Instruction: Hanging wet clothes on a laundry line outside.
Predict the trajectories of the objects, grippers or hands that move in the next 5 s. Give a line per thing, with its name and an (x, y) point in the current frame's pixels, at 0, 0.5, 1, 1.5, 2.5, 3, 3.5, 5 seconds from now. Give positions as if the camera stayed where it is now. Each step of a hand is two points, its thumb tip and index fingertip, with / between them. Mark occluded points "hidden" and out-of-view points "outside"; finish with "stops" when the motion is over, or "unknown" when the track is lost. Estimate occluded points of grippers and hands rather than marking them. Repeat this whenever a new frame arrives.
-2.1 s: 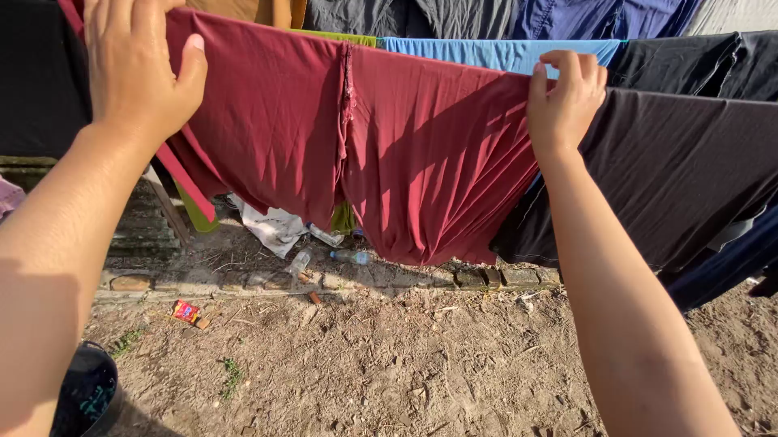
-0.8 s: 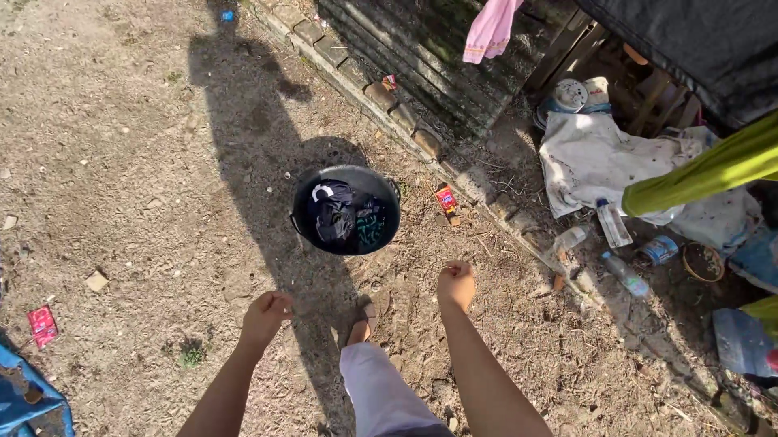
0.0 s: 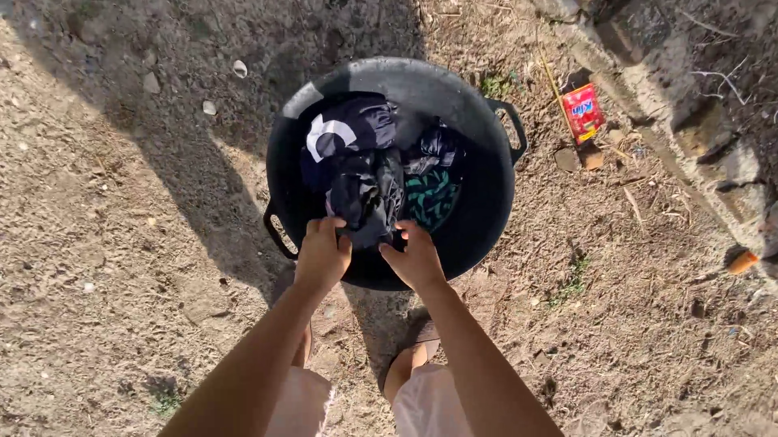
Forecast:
black sweatshirt with cat embroidery: hidden hidden hidden (433, 183) (432, 224) (452, 270) (469, 275) (503, 354)
navy garment with white print and red trim: (348, 131) (340, 105) (406, 133) (433, 188) stops
left hand: (346, 237)/(340, 221) (327, 141)/(289, 116) (412, 183)/(399, 167) (328, 224)/(334, 221) (418, 265)/(403, 208) (412, 329)/(446, 242) (376, 206)/(461, 173) (647, 355)/(641, 351)
right hand: (382, 248)/(404, 221) (437, 187)/(441, 188) (435, 178)/(490, 164) (317, 203)/(316, 162) (490, 216)/(470, 205) (503, 248)/(468, 248) (592, 310)/(523, 287) unknown

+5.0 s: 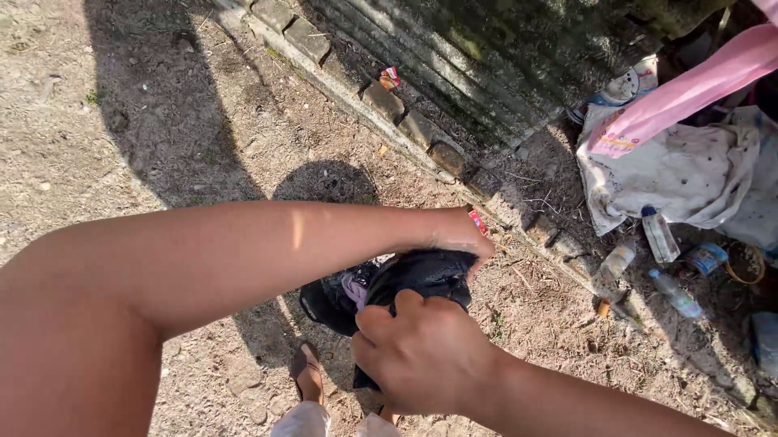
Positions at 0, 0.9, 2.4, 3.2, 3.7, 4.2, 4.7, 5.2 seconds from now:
black sweatshirt with cat embroidery: (419, 285) (415, 270) (671, 123) (707, 183) (618, 171) (695, 102) (678, 152) outside
left hand: (471, 270)/(471, 271) (455, 220)/(434, 246) (708, 85)/(715, 29) outside outside unknown
right hand: (383, 376)/(383, 352) (369, 330)/(366, 315) outside outside outside outside outside outside

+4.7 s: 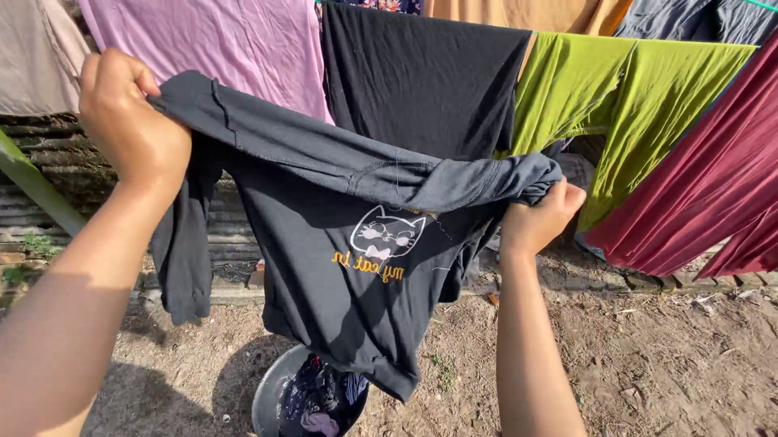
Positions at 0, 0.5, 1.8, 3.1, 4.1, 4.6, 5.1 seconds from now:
black sweatshirt with cat embroidery: (359, 231) (390, 165) (431, 144) (435, 128) (407, 115) (419, 124) (443, 131)
left hand: (162, 95)/(148, 103) (159, 47)/(201, 52) (297, 25)/(278, 26) (483, 75)/(490, 21) (485, 61)/(460, 41) (487, 47)/(461, 40) unknown
right hand: (528, 180)/(551, 170) (497, 135)/(495, 123) (495, 68)/(500, 70) (566, 125)/(595, 125) (550, 80)/(555, 104) (540, 85)/(545, 97) (603, 43)/(625, 56)

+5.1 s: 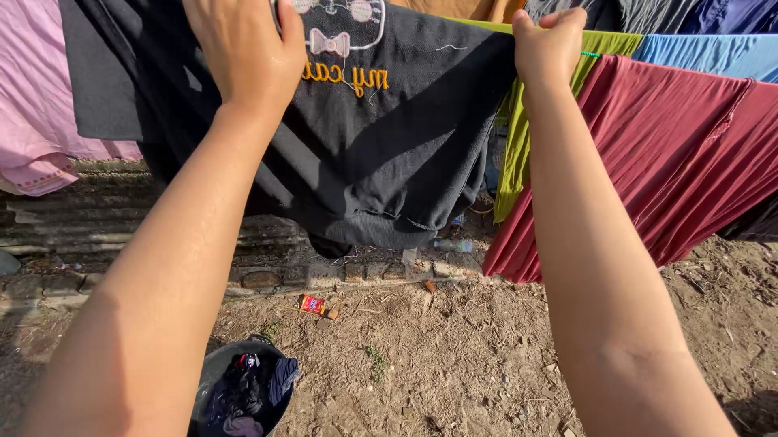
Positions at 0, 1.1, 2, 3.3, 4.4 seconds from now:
black sweatshirt with cat embroidery: (346, 121) (335, 126) (402, 157) hidden hidden
dark gray pants with brown pockets: hidden hidden hidden (282, 390) outside
small navy striped garment: (282, 379) (282, 379) (282, 379) (309, 373) (265, 414)
right hand: (516, 12)/(541, 28) (546, 41)/(546, 54) (456, 212)/(479, 205) (311, 398)/(320, 375) (277, 396)/(288, 386)

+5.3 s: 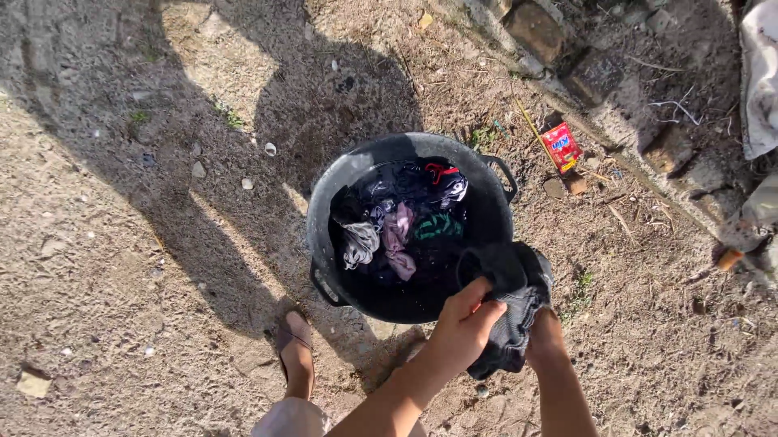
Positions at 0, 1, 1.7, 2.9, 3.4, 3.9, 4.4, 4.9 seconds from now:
dark gray pants with brown pockets: (504, 303) (493, 250) (570, 278) outside outside (556, 373) (457, 297) hidden
left hand: (500, 304)/(505, 292) (304, 211)/(267, 153) (497, 195)/(524, 184) outside outside/(754, 336) (720, 372)/(637, 279) (530, 70)/(470, 112) unknown
right hand: (518, 313)/(517, 305) (678, 336)/outside outside/(741, 370) unknown

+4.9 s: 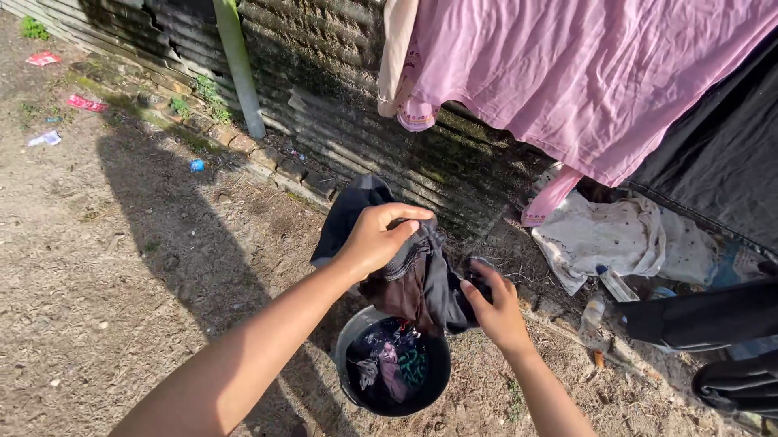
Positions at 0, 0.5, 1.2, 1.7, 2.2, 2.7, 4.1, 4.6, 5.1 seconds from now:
dark gray pants with brown pockets: (401, 261) (412, 277) (437, 275) (408, 244) (456, 229) (541, 169) (597, 124) (576, 109) (648, 141)
left hand: (417, 226)/(430, 216) (405, 256)/(398, 232) (399, 181)/(417, 186) (373, 160)/(378, 154) (382, 142)/(402, 110) (457, 52)/(446, 62) outside unknown
right hand: (467, 285)/(471, 265) (479, 214)/(487, 202) (495, 234)/(497, 239) (503, 260)/(565, 254) (592, 213)/(598, 161) outside outside outside outside

